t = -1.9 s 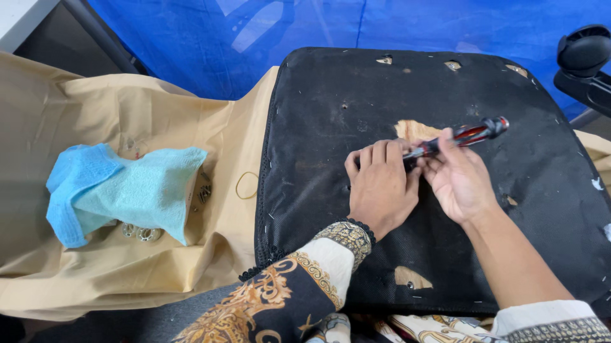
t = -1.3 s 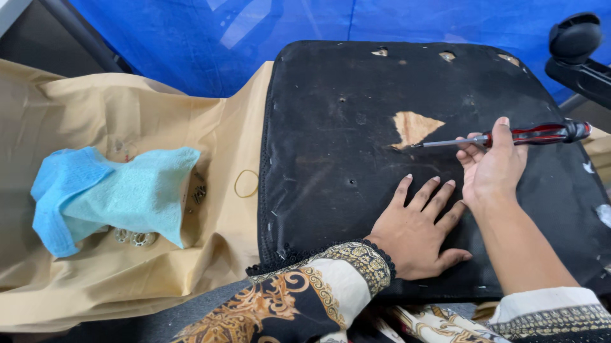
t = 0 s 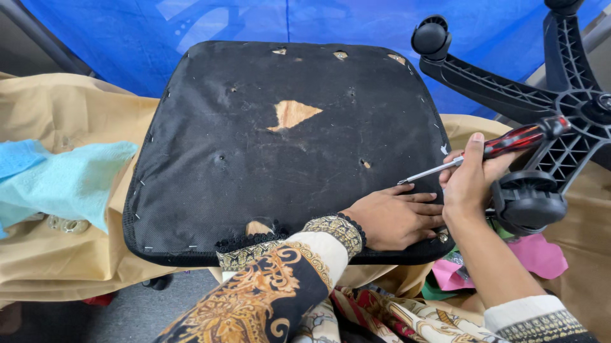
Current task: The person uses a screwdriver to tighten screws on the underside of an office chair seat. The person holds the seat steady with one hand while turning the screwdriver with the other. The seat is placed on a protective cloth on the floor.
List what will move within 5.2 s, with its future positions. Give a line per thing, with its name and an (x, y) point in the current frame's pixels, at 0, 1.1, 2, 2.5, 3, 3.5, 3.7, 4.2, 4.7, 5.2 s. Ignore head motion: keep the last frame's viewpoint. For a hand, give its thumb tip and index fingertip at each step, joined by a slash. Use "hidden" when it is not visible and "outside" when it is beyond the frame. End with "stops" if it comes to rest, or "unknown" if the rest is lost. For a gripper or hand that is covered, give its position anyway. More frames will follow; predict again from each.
red and black screwdriver: (490, 151) (516, 180) (546, 188) (549, 184) (546, 185) (545, 187) (540, 181) (528, 164) (534, 169) (534, 173)
left hand: (430, 239)/(443, 222) (454, 242)/(461, 225) (465, 236)/(462, 223) (464, 236)/(464, 226) (465, 236)/(462, 225) (466, 238)/(461, 226) (469, 237)/(466, 225) (480, 239)/(472, 229) stops
right hand: (478, 137)/(496, 134) (475, 177)/(504, 168) (506, 184)/(532, 180) (508, 183)/(535, 178) (507, 184)/(528, 177) (503, 187)/(566, 177) (501, 184)/(553, 174) (493, 171)/(522, 169) (502, 182)/(520, 162) (512, 186)/(537, 159)

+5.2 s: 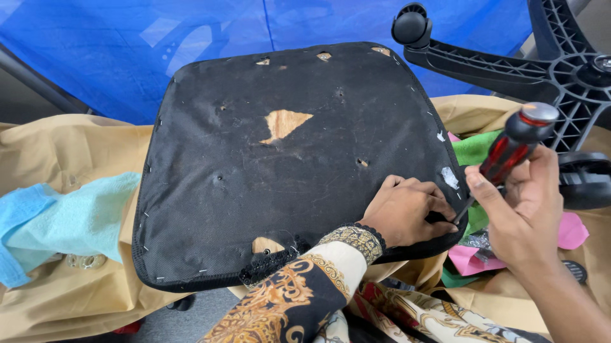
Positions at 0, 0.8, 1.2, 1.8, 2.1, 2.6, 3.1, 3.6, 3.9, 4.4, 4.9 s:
red and black screwdriver: (500, 160) (501, 157) (519, 163) (524, 171) (522, 168) (519, 166) (511, 171) (511, 164) (505, 164) (507, 162) (512, 161)
left hand: (452, 234)/(449, 222) (454, 234)/(447, 223) (447, 269)/(452, 225) (433, 270)/(454, 228) (434, 269)/(453, 229) (431, 270)/(454, 231) (429, 272)/(453, 229) (427, 273)/(451, 228) (428, 272)/(452, 227) (427, 273)/(453, 228) (424, 269)/(453, 226)
right hand: (478, 175)/(504, 146) (482, 156)/(534, 113) (507, 158)/(559, 125) (565, 133)/(537, 152) (557, 133)/(548, 136) (561, 124)/(546, 119) (569, 123)/(542, 119) (569, 106)/(541, 99) (535, 109)/(530, 90) (535, 111)/(529, 93) (549, 117)/(538, 104)

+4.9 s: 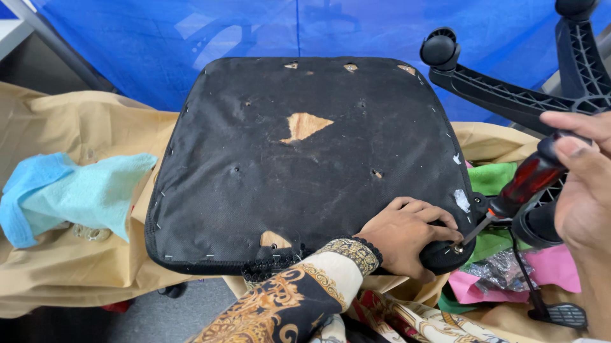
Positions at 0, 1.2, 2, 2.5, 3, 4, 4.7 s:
red and black screwdriver: (523, 185) (537, 187) (532, 186) stops
left hand: (424, 281)/(458, 243) (431, 282)/(460, 245) (430, 282)/(461, 246) (431, 283)/(462, 245) (430, 282)/(461, 246) (439, 284)/(462, 246) (465, 261)/(459, 247)
right hand: (564, 146)/(555, 133) (599, 140)/(581, 128) (593, 140)/(561, 133) (593, 150)/(566, 142) (591, 141)/(574, 127) (580, 136)/(568, 125) (596, 142)/(570, 132)

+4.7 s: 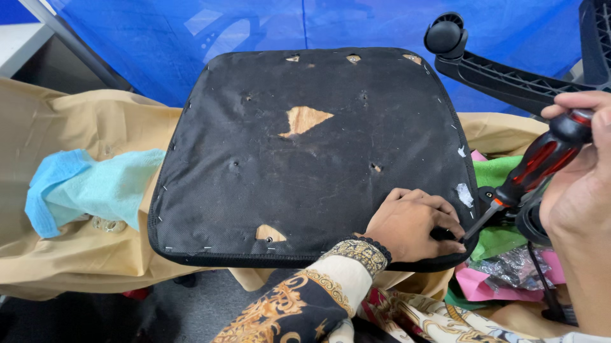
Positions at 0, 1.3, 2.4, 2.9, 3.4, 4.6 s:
right hand: (598, 124)/(572, 115) (578, 126)/(572, 112) unknown

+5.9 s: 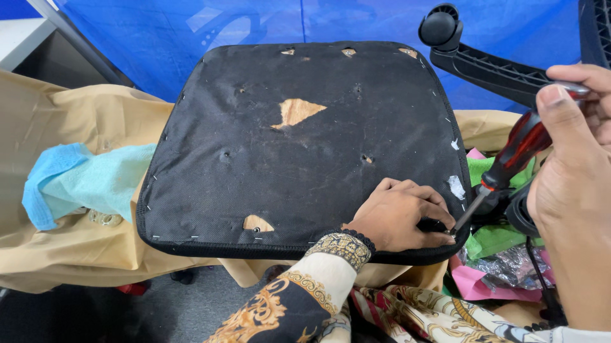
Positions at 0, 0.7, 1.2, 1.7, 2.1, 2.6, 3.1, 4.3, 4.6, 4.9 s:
red and black screwdriver: (511, 160) (516, 160) (520, 164) (525, 160) (518, 161) (513, 161) (520, 167) hidden hidden hidden
right hand: (560, 99)/(562, 80) (586, 105)/(572, 85) (594, 112)/(585, 88) (594, 114)/(581, 85) (568, 108)/(565, 98) (573, 113)/(556, 100) (574, 104)/(568, 92) unknown

